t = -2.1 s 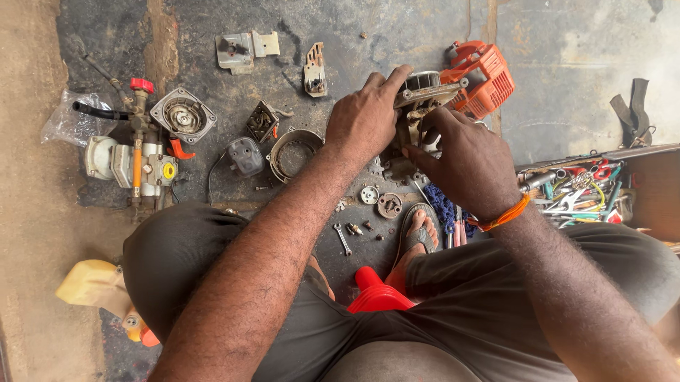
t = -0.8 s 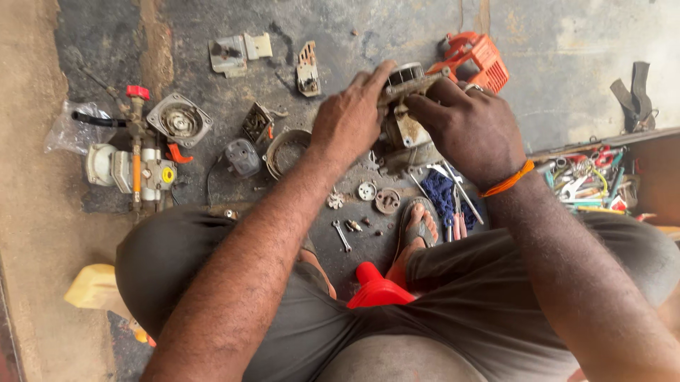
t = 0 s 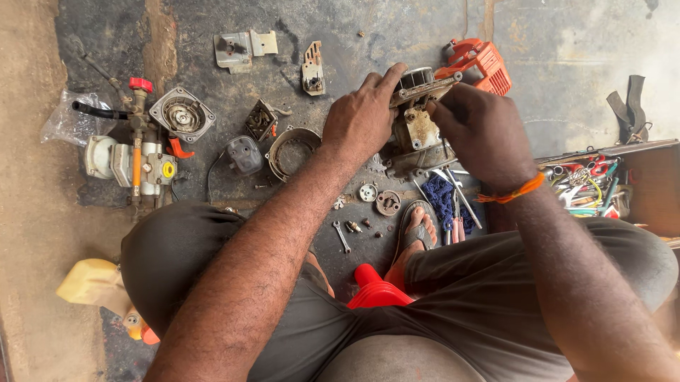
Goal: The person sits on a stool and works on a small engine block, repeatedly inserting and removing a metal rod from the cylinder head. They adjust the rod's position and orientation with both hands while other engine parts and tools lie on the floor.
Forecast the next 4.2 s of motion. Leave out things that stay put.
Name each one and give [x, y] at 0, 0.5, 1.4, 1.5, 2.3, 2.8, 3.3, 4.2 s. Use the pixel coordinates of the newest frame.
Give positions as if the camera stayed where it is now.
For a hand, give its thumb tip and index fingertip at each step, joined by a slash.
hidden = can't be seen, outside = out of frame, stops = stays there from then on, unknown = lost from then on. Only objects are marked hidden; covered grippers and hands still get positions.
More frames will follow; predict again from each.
L-shaped metal rod (hex key): [443, 143] [429, 141] hidden hidden [432, 124] [435, 126] [440, 104] [422, 115]
right hand: [431, 109]/[444, 118] [424, 112]/[440, 123] [411, 142]/[427, 129] [414, 138]/[428, 126] [432, 142]/[431, 111] [454, 152]/[453, 72] [442, 107]/[451, 83] [431, 114]/[426, 115]

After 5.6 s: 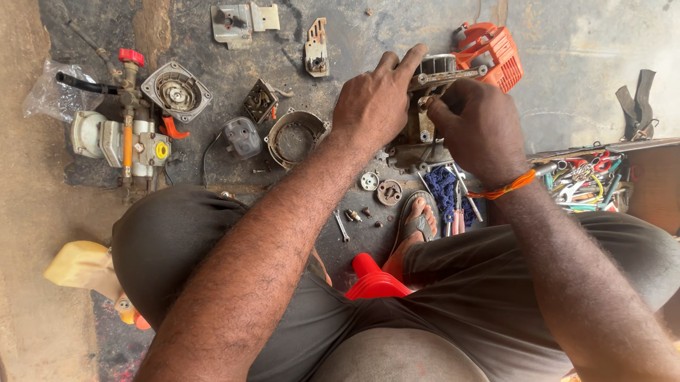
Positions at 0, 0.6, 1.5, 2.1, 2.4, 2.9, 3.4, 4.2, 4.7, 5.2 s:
L-shaped metal rod (hex key): hidden hidden [454, 115] [453, 96] [429, 107] [433, 107] [442, 138] [433, 143] [428, 144] [437, 130]
right hand: [431, 104]/[445, 111] [412, 123]/[435, 123] [456, 134]/[460, 60] [454, 114]/[469, 81] [433, 118]/[434, 102] [439, 113]/[444, 103] [430, 103]/[443, 110] [434, 105]/[450, 115] [424, 107]/[441, 113] [430, 139]/[448, 122]

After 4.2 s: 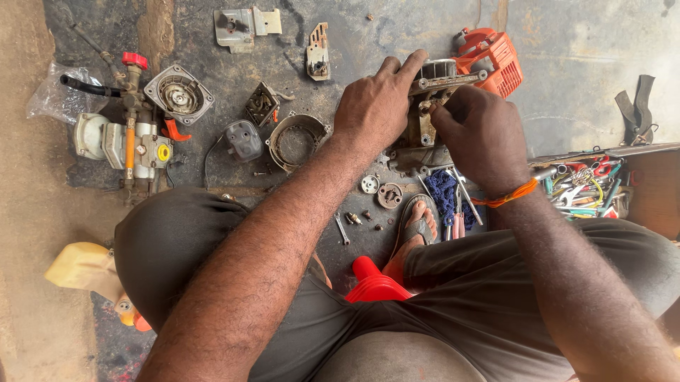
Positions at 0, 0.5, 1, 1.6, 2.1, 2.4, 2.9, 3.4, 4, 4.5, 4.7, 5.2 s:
small metal engine block with flywheel: [428, 115] [426, 115] [425, 114] [430, 121] [430, 122] [431, 122] [435, 127] [432, 114] [434, 112] [432, 112] [431, 111] [425, 112]
L-shaped metal rod (hex key): [433, 146] [428, 148] [437, 134] [444, 127] [455, 104] [450, 112] [438, 109] [466, 93] [472, 113] [447, 138] [445, 140] hidden
left hand: [393, 100]/[415, 49] [390, 100]/[413, 49] [394, 101]/[413, 51] [392, 102]/[419, 55] [395, 98]/[424, 55] [396, 98]/[427, 53] [393, 107]/[427, 59] [394, 101]/[397, 59] [399, 99]/[395, 62] [400, 100]/[396, 61] [402, 100]/[398, 61] [395, 99]/[393, 65]
right hand: [435, 109]/[450, 119] [425, 111]/[441, 117] [431, 143]/[448, 126] [454, 153]/[459, 66] [462, 105]/[471, 84] [444, 128]/[454, 100] [442, 120]/[454, 111] [468, 99]/[477, 100] [464, 97]/[465, 110] [439, 98]/[444, 120] [436, 100]/[443, 122] [424, 102]/[439, 119]

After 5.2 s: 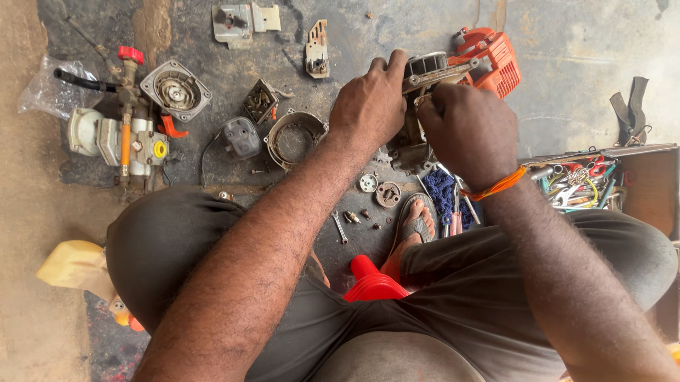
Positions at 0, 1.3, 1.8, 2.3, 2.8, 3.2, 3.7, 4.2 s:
L-shaped metal rod (hex key): hidden [439, 111] [447, 93] [433, 105] [454, 134] [439, 137] [440, 137] [429, 137]
right hand: [424, 100]/[439, 117] [447, 126]/[443, 63] [447, 98]/[459, 72] [440, 117]/[439, 98] [444, 109]/[455, 108] [437, 104]/[450, 111] [435, 103]/[446, 110] [431, 102]/[446, 115]

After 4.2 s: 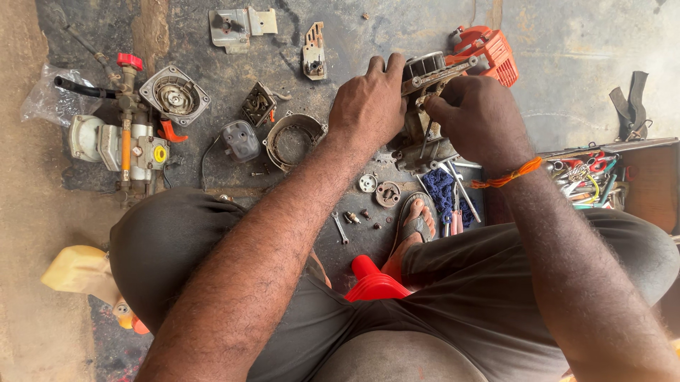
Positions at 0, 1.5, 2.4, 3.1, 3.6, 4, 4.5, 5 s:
L-shaped metal rod (hex key): [427, 136] [435, 125] [431, 102] [456, 116] [440, 133] [445, 130] [439, 132] [433, 135]
right hand: [428, 101]/[444, 114] [433, 160]/[451, 56] [441, 109]/[438, 96] [447, 102]/[454, 96] [436, 101]/[448, 106] [439, 102]/[456, 108] [435, 104]/[452, 110] [427, 103]/[445, 110]

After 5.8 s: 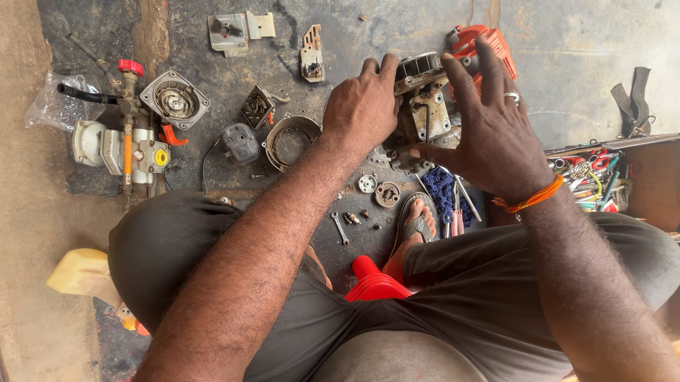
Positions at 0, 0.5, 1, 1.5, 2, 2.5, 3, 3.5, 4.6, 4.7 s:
L-shaped metal rod (hex key): [427, 123] [433, 123] [447, 94] [428, 102] [452, 132] [441, 130] [433, 141] hidden [434, 119] [439, 111]
right hand: [413, 160]/[449, 58] [429, 160]/[444, 59] [448, 98]/[454, 75] [431, 111]/[429, 94] [439, 100]/[452, 99] [439, 96]/[446, 103] [424, 105]/[442, 111] [422, 108]/[440, 112] [432, 158]/[450, 57] [450, 142]/[447, 57]

